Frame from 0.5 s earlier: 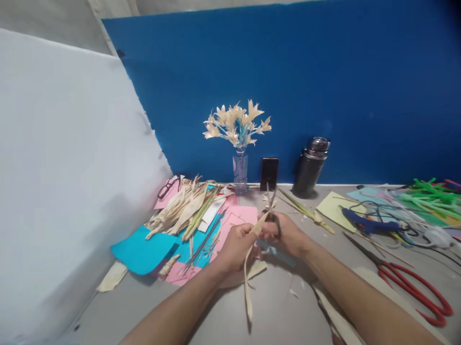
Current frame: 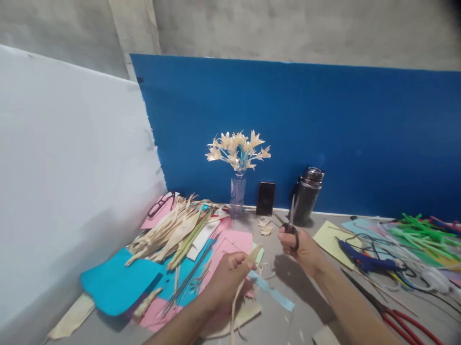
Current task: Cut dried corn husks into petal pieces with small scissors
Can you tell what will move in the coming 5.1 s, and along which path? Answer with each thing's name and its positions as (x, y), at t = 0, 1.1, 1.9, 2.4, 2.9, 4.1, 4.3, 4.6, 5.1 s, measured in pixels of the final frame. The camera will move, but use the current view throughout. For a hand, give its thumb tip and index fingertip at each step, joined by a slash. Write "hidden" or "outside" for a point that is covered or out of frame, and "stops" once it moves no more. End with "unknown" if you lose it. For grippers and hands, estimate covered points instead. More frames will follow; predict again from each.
long dried corn husk strip: (238, 288) (242, 275) (239, 274) (237, 275) (244, 289) (263, 314) (268, 309) (273, 314) (243, 309)
small black-handled scissors: hidden (258, 280) (277, 263) (278, 267) (291, 264) stops
left hand: (260, 263)/(256, 272) (245, 261)/(249, 269) (249, 251)/(248, 259) (247, 251)/(245, 257) (255, 264)/(247, 268) (252, 261)/(247, 264) (244, 253)/(239, 256) (257, 258)/(257, 264) (257, 263)/(250, 270)

